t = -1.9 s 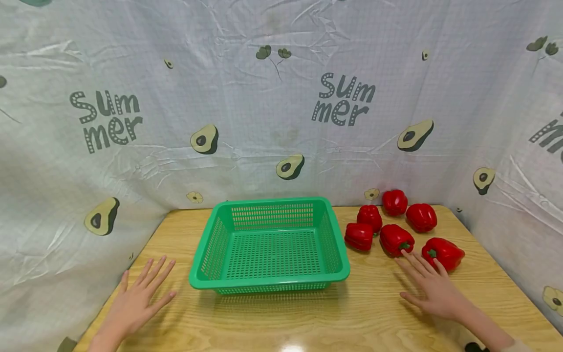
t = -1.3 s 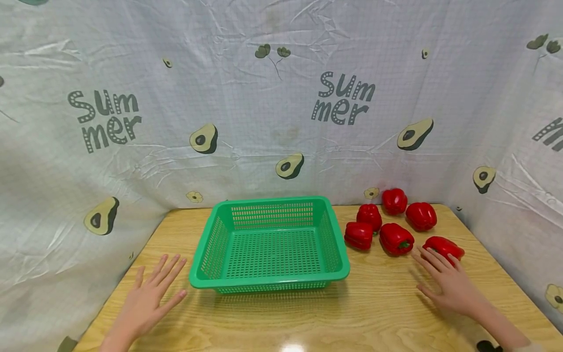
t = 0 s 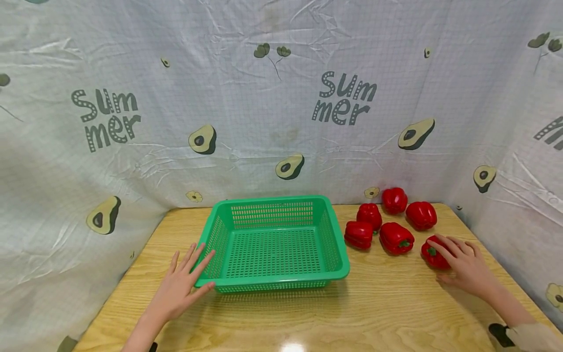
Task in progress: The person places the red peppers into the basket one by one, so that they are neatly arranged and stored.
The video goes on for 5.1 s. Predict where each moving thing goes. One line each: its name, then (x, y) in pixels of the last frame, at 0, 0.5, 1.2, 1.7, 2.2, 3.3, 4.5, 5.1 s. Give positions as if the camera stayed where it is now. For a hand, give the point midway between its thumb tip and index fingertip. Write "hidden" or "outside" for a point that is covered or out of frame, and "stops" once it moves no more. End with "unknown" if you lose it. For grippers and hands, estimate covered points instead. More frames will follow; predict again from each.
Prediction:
red bell pepper: (441, 253) (441, 253) (439, 252) (439, 252) (438, 251) (392, 241) (342, 217) (320, 212)
right hand: (427, 259) (425, 259) (425, 256) (428, 254) (423, 253) (382, 241) (334, 217) (312, 209)

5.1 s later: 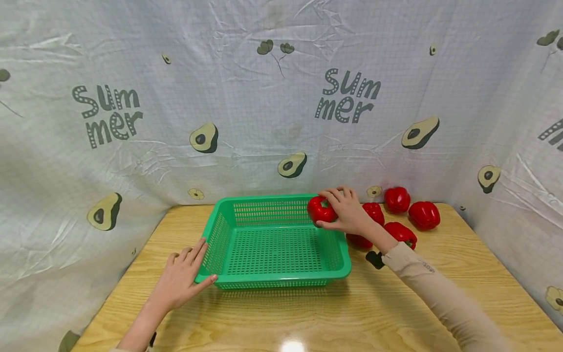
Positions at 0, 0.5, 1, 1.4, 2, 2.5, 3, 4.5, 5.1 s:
red bell pepper: (323, 211) (316, 211) (312, 216) (308, 218) stops
right hand: (314, 208) (306, 209) (300, 215) (297, 219) (296, 221) (298, 218) (298, 216) (358, 231) (386, 238)

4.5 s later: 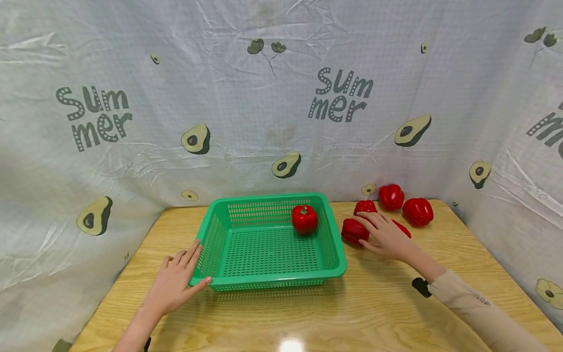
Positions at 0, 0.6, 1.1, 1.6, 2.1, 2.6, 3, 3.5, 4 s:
right hand: (353, 229) (381, 235) (389, 242) (387, 242) (383, 239) (385, 239) (386, 243) (385, 245) (377, 238)

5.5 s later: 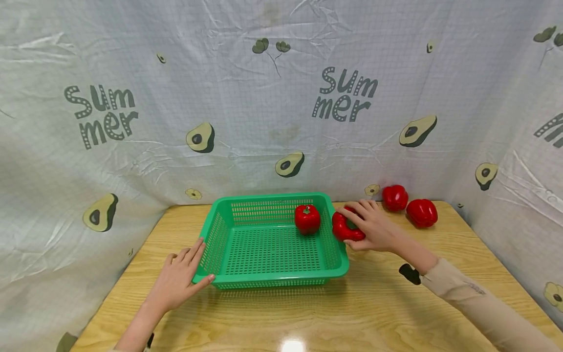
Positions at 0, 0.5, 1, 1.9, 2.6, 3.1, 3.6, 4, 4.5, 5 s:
red bell pepper: (349, 225) (328, 226) (317, 228) (314, 233) (313, 238) stops
right hand: (336, 226) (314, 224) (304, 231) (302, 236) (302, 240) (301, 240) (302, 238) (315, 230) (340, 225) (353, 228)

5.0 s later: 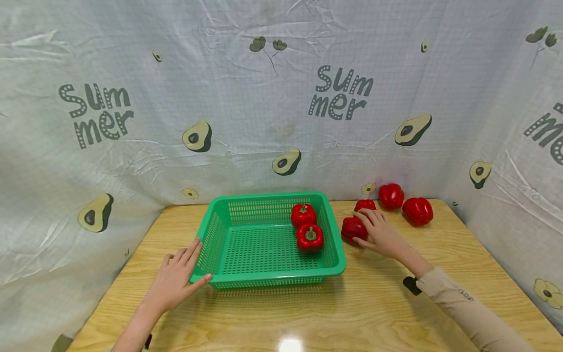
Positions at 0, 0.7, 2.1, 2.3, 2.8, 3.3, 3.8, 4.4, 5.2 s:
red bell pepper: (355, 231) (355, 231) (357, 232) (357, 232) (358, 227) (358, 222) (351, 212) (329, 206) (290, 204)
right hand: (350, 226) (353, 236) (355, 235) (355, 234) (357, 229) (355, 224) (345, 211) (318, 207) (279, 202)

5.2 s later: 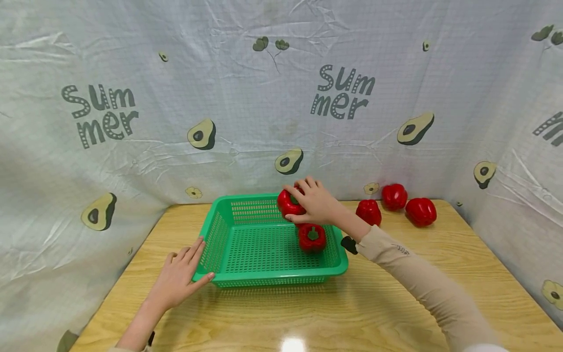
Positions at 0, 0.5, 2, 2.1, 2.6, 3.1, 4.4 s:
red bell pepper: (292, 203) (279, 204) (282, 218) stops
right hand: (281, 202) (268, 201) (269, 216) (270, 217) (271, 218) (270, 215) (301, 210)

